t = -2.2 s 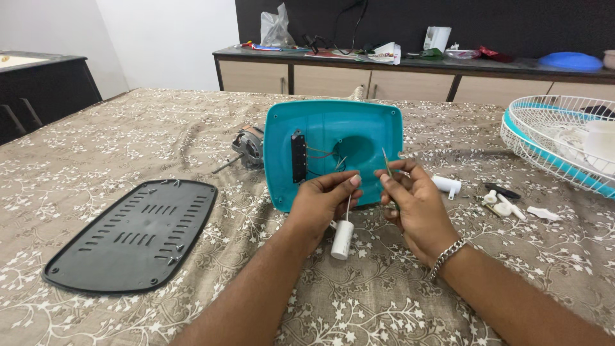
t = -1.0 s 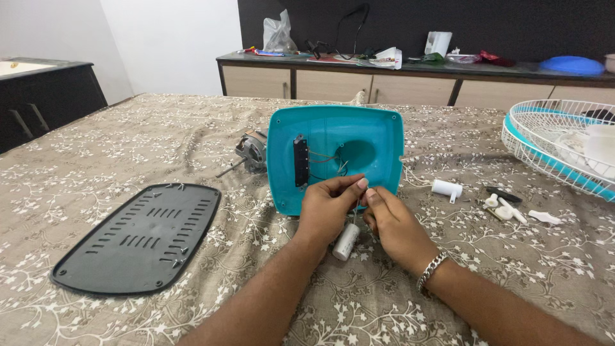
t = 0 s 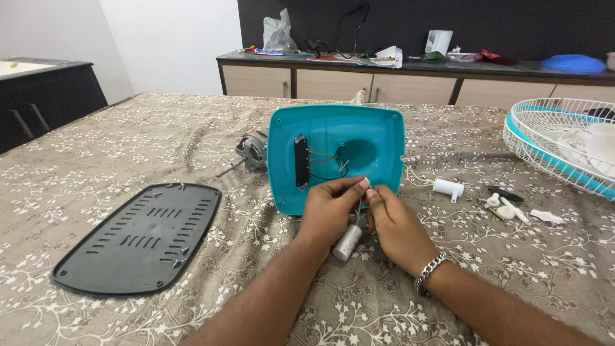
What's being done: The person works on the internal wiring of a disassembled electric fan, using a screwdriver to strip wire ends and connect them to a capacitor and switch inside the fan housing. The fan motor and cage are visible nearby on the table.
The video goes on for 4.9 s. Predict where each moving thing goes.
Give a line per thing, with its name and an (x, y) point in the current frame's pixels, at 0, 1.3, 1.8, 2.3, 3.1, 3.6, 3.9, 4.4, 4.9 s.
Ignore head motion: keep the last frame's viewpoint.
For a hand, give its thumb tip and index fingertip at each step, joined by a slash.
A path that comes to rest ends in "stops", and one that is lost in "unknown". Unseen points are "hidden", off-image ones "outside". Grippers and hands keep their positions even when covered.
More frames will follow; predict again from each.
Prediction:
white cylindrical capacitor with two wire leads: (348, 242) (348, 239) (318, 237) hidden hidden hidden hidden hidden hidden
green-handled screwdriver: (371, 215) hidden (408, 195) (438, 176) (393, 192) (387, 196) (390, 194) stops
left hand: (364, 183)/(367, 181) (368, 185)/(370, 184) (363, 188)/(360, 186) (360, 227)/(376, 210) (358, 232)/(360, 205) (362, 227)/(359, 209) (361, 234)/(359, 210) stops
right hand: (373, 194)/(369, 209) (374, 190)/(371, 212) (408, 172)/(406, 167) (417, 164)/(400, 163) (375, 207)/(376, 211) (370, 213)/(375, 208) (376, 210)/(382, 206) (370, 208)/(374, 213) (377, 208)/(383, 208)

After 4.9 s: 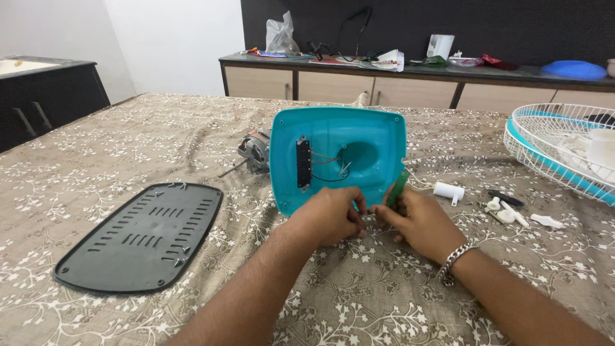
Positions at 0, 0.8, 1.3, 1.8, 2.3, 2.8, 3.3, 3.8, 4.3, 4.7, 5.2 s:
white cylindrical capacitor with two wire leads: hidden hidden (379, 227) (381, 220) (380, 220) (357, 238) (343, 240) stops
green-handled screwdriver: (394, 194) (433, 170) (418, 188) (421, 194) (415, 200) (385, 202) (393, 211) (385, 218) (380, 217) (387, 212) (382, 219)
left hand: (360, 234)/(359, 212) (336, 230)/(332, 212) (388, 203)/(380, 200) (384, 177)/(376, 174) (383, 179)/(379, 181) (354, 178)/(362, 179) (365, 185)/(370, 179) (367, 188)/(371, 185) (369, 191)/(370, 189) (362, 186)/(364, 184) (361, 185)/(366, 184)
right hand: (378, 210)/(384, 209) (418, 164)/(407, 175) (395, 181)/(405, 184) (392, 187)/(405, 190) (390, 194)/(399, 200) (382, 187)/(374, 182) (388, 185)/(374, 196) (378, 193)/(369, 205) (377, 197)/(366, 207) (384, 190)/(373, 203) (377, 195)/(365, 208)

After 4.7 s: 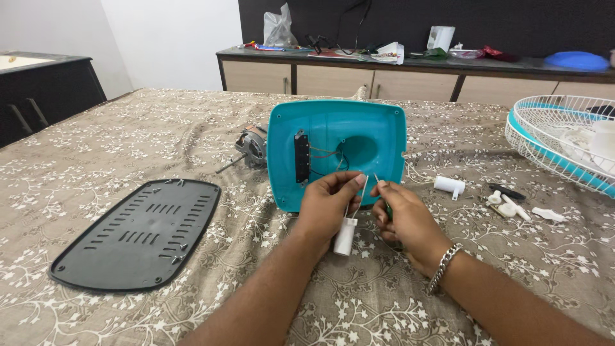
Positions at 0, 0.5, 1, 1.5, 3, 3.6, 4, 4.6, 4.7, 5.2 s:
green-handled screwdriver: (387, 207) (382, 214) (381, 216) (380, 216) (380, 215) (393, 191) (398, 207) (396, 174) (394, 183) (392, 188)
left hand: (361, 180)/(363, 178) (361, 180)/(366, 179) (365, 184)/(368, 181) (363, 183)/(365, 181) (364, 184)/(370, 180) (353, 179)/(352, 171) (350, 214)/(357, 200) (362, 227)/(365, 199) (363, 227)/(360, 198) (361, 229)/(356, 197)
right hand: (384, 184)/(373, 198) (377, 189)/(364, 203) (376, 189)/(369, 206) (376, 189)/(366, 205) (376, 188)/(363, 203) (373, 184)/(375, 196) (393, 180)/(381, 174) (385, 189)/(380, 197) (379, 201)/(379, 200) (372, 210)/(377, 204)

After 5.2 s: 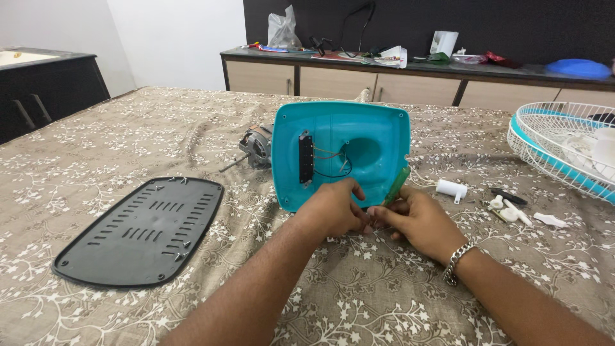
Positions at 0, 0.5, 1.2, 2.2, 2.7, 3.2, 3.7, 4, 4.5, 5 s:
white cylindrical capacitor with two wire leads: hidden hidden hidden (405, 220) (397, 245) (414, 240) (424, 238) stops
left hand: (363, 231)/(359, 198) (367, 224)/(360, 206) (365, 233)/(360, 211) (377, 171)/(367, 150) (362, 182)/(348, 160) (366, 187)/(351, 158) (368, 192)/(368, 186) (368, 196)/(365, 198) (364, 200)/(365, 180) (366, 199)/(366, 194)
right hand: (374, 211)/(379, 206) (376, 210)/(379, 207) (386, 212)/(394, 210) (421, 160)/(396, 173) (393, 187)/(377, 196) (376, 193)/(367, 195) (384, 193)/(375, 199) (382, 206)/(380, 196) (382, 196)/(374, 202) (380, 202)/(374, 207)

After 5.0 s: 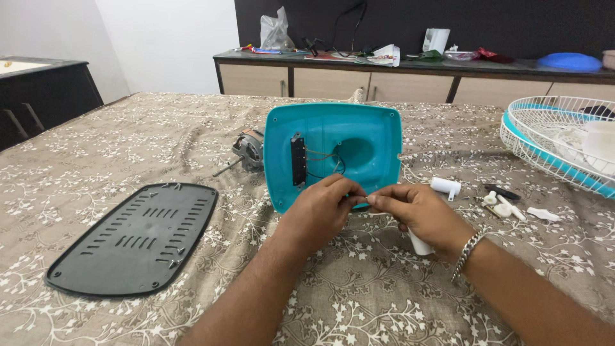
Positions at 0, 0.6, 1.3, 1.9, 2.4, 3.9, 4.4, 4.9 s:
white cylindrical capacitor with two wire leads: (420, 239) (413, 224) (405, 206) (404, 235) hidden (408, 237) stops
left hand: (360, 199)/(360, 194) (358, 198)/(353, 202) (345, 167)/(343, 182) (350, 194)/(353, 187) (349, 186)/(345, 187) (352, 196)/(352, 191) stops
right hand: (374, 201)/(368, 206) (369, 203)/(367, 196) (356, 172)/(355, 182) (371, 188)/(364, 199) (358, 195)/(358, 190) (366, 193)/(367, 204) (359, 195)/(360, 191) (366, 193)/(359, 205)

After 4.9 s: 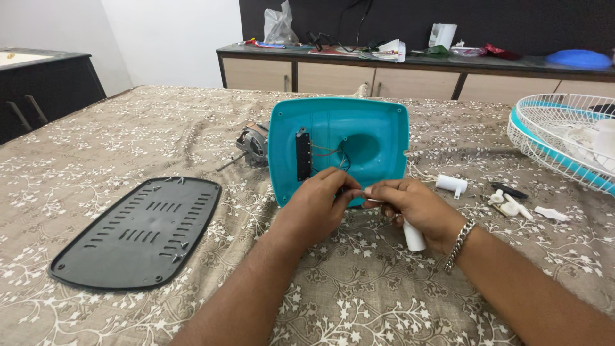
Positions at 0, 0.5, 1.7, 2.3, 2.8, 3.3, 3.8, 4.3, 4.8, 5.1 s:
left hand: (357, 193)/(354, 188) (355, 192)/(355, 190) (354, 188)/(346, 199) (352, 190)/(353, 176) (352, 190)/(348, 189) (356, 198)/(357, 183) (353, 192)/(350, 189) (357, 198)/(357, 190) (353, 190)/(350, 188) (351, 184)/(349, 190)

